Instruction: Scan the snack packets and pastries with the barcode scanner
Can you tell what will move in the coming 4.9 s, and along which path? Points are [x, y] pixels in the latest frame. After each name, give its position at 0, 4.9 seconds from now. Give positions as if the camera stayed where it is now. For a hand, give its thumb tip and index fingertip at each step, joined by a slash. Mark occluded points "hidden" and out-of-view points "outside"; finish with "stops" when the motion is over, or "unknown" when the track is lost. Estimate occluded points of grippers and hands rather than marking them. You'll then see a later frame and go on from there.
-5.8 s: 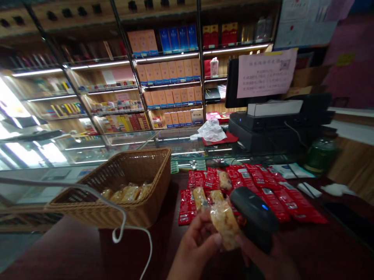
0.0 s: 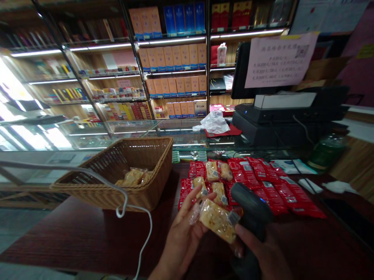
yellow pastry in clear wrapper: [219, 220] [199, 174]
left hand: [196, 207]/[203, 195] [198, 238]/[207, 243]
right hand: [234, 223]/[236, 228] [252, 226]/[248, 242]

